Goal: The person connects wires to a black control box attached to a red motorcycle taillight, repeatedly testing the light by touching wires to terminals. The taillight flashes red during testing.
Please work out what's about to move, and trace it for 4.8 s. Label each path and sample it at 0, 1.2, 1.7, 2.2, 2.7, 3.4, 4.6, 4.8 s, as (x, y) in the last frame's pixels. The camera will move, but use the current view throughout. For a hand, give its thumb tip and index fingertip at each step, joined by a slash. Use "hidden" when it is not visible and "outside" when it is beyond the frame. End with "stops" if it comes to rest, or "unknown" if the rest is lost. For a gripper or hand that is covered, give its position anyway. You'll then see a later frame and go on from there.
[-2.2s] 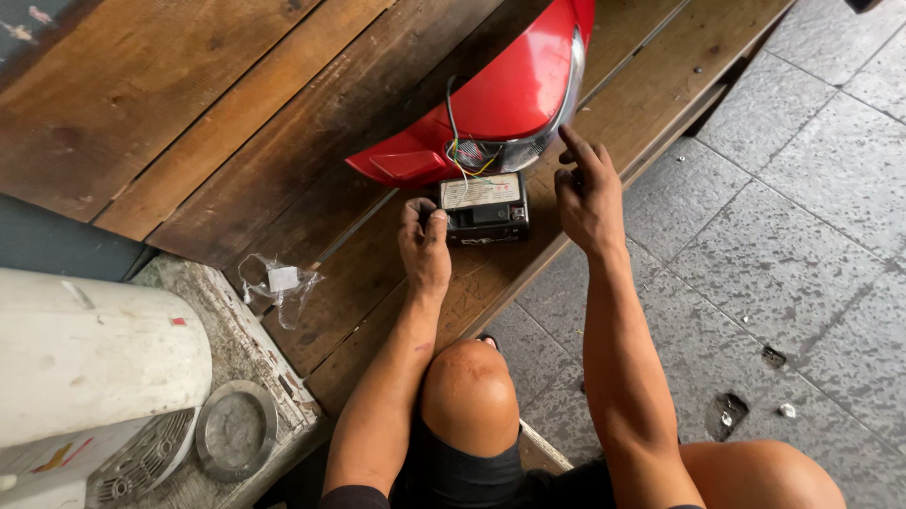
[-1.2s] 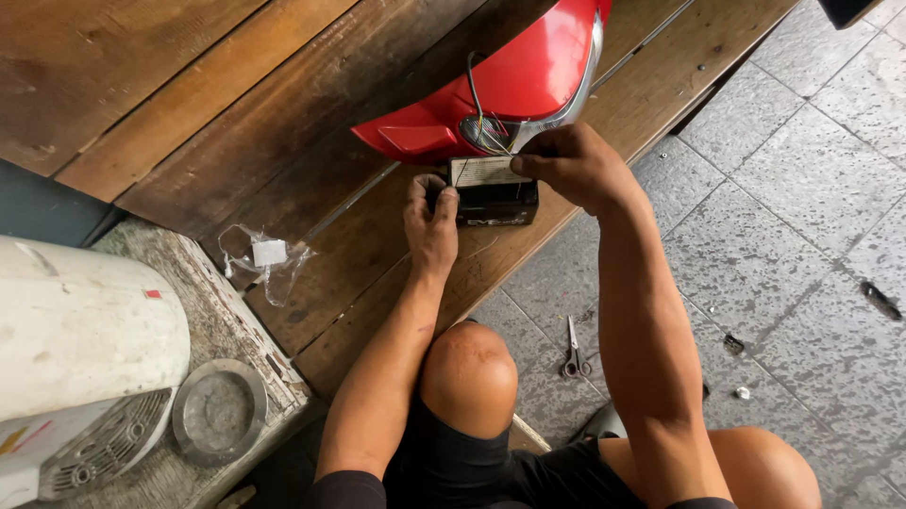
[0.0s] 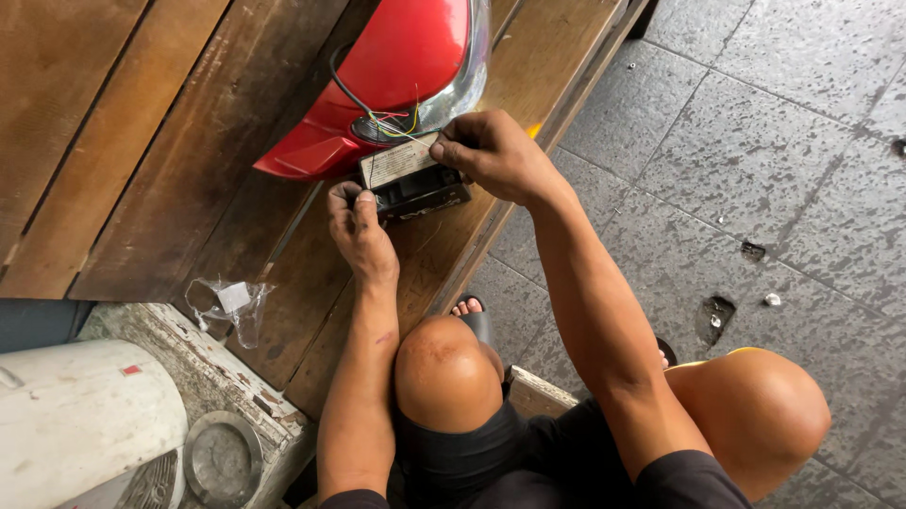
white wire: (401, 131) (406, 132) (407, 130) (406, 130) (402, 133) (404, 135) (413, 136) (428, 133)
left hand: (365, 193)/(363, 194) (368, 191)/(365, 190) (369, 189)/(365, 188) (368, 189)/(365, 188) (367, 192)/(365, 193) (368, 194)/(367, 195) (382, 196)/(379, 186) (402, 192)/(398, 173)
right hand: (434, 151)/(441, 159) (436, 147)/(441, 157) (436, 146)/(443, 157) (435, 145)/(440, 155) (435, 151)/(446, 161) (439, 152)/(449, 164) (460, 156)/(469, 150) (477, 153)/(483, 149)

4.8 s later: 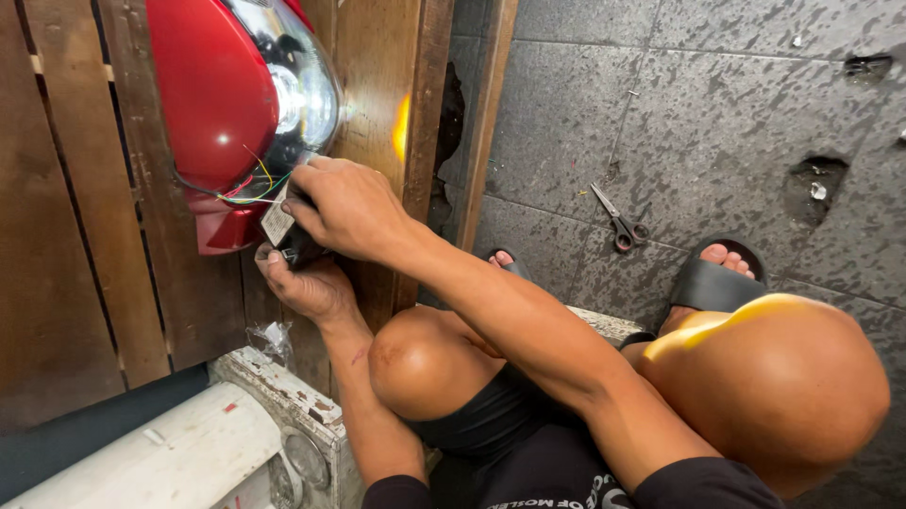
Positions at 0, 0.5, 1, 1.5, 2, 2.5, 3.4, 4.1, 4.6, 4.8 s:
white wire: (252, 201) (269, 178) (270, 175) (275, 180) (274, 178) (261, 188) (246, 189) (237, 200) (231, 206) (231, 206)
left hand: (272, 256)/(274, 231) (282, 236)/(285, 197) (283, 237)/(292, 193) (283, 239)/(299, 192) (284, 235)/(302, 186) (277, 246)/(282, 204) (265, 242)/(268, 220) (256, 247)/(251, 226) (255, 252)/(255, 240) (254, 252)/(254, 241)
right hand: (291, 207)/(305, 192) (306, 185)/(322, 177) (310, 184)/(323, 175) (316, 198)/(324, 179) (315, 198)/(324, 177) (305, 205)/(312, 187) (285, 198)/(297, 183) (204, 207)/(198, 177) (241, 181)/(241, 164) (257, 197)/(252, 185)

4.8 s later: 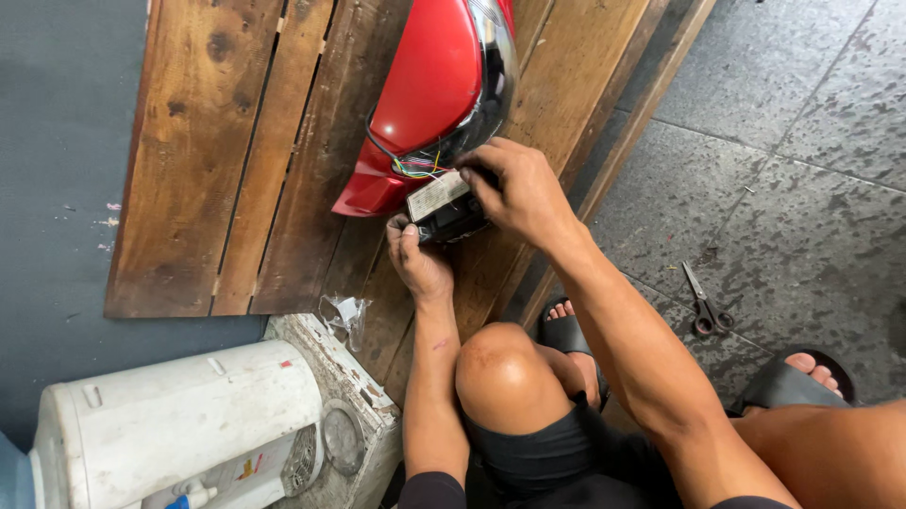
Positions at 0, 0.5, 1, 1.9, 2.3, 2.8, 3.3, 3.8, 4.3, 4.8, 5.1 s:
red wire: (436, 173) (448, 180) (446, 187) (454, 188) (461, 183) (455, 184) (450, 185) (457, 188) (459, 196) (471, 180) (481, 175)
left hand: (407, 225)/(407, 215) (407, 225)/(407, 215) (409, 229)/(410, 215) (418, 232)/(421, 214) (423, 230)/(423, 208) (417, 224)/(417, 210) (416, 225)/(416, 221) (418, 228)/(417, 222) (431, 238)/(431, 212) (435, 231)/(444, 196) (447, 227)/(449, 192)
right hand: (465, 173)/(463, 162) (484, 194)/(481, 179) (492, 215)/(484, 199) (506, 217)/(498, 202) (501, 204)/(491, 189) (493, 208)/(483, 183) (490, 209)/(487, 196) (491, 212)/(495, 197) (507, 219)/(501, 200) (514, 214)/(515, 193) (516, 213)/(519, 189)

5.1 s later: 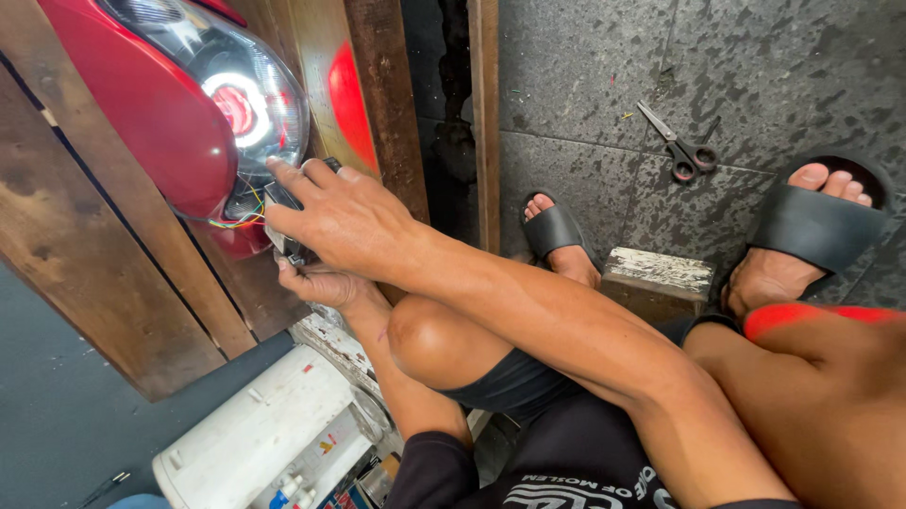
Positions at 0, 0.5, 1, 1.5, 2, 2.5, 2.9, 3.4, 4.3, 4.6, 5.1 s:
left hand: (280, 261)/(279, 211) (278, 255)/(276, 207) (275, 257)/(278, 206) (274, 256)/(279, 206) (267, 255)/(274, 207) (264, 260)/(260, 222) (266, 262)/(261, 220) (263, 261)/(262, 227) stops
right hand: (303, 240)/(289, 217) (299, 230)/(292, 210) (300, 233)/(285, 209) (301, 236)/(285, 210) (304, 223)/(281, 205) (305, 227)/(282, 214) (302, 226)/(285, 213) (303, 225)/(282, 207) (301, 226)/(280, 208) (299, 228)/(280, 209) (296, 230)/(267, 218)

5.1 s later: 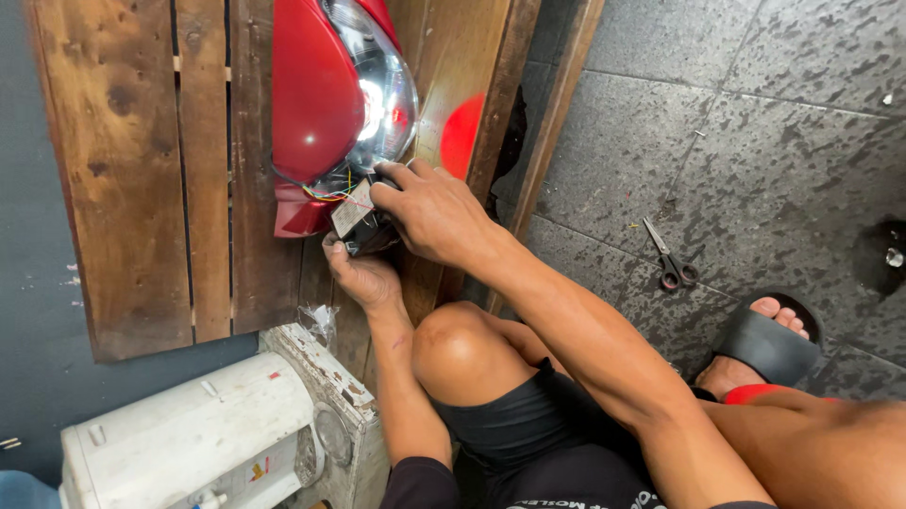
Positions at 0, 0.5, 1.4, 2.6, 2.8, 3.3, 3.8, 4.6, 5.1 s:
red wire: (348, 199) (340, 206) (330, 210) (325, 211) (324, 211) (327, 212) (294, 201) hidden hidden
left hand: (333, 242)/(336, 215) (323, 243)/(328, 232) (326, 243)/(325, 240) (321, 241)/(319, 238) (322, 241)/(321, 238) (326, 241)/(325, 238) (321, 239)/(321, 235) stops
right hand: (397, 216)/(380, 197) (378, 223)/(371, 203) (365, 224)/(359, 214) (361, 222)/(353, 211) (358, 222)/(351, 211) (362, 223)/(355, 213) (345, 189)/(333, 178) (297, 228)/(282, 219) (286, 226)/(289, 212)

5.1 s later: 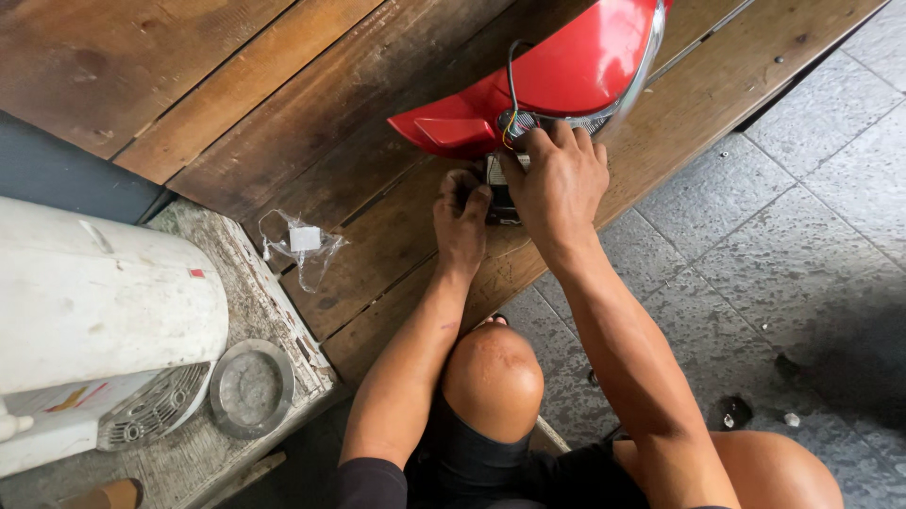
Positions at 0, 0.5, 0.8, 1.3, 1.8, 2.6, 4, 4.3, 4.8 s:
yellow wire: (507, 137) (508, 125) (511, 123) (507, 126) (506, 115) (535, 125) (481, 160) (484, 163) (490, 163)
left hand: (485, 187)/(481, 183) (484, 189)/(482, 183) (483, 190)/(482, 189) (485, 192)/(481, 192) (486, 189)/(483, 182) (483, 189)/(477, 192) (474, 205)/(472, 202) (485, 208)/(485, 199) (494, 205)/(492, 199)
right hand: (502, 156)/(524, 147) (506, 148)/(528, 140) (500, 145)/(528, 134) (497, 160)/(513, 147) (482, 142)/(515, 136) (535, 138)/(533, 147) (565, 208)/(577, 180) (583, 218)/(603, 189) (597, 220)/(616, 194)

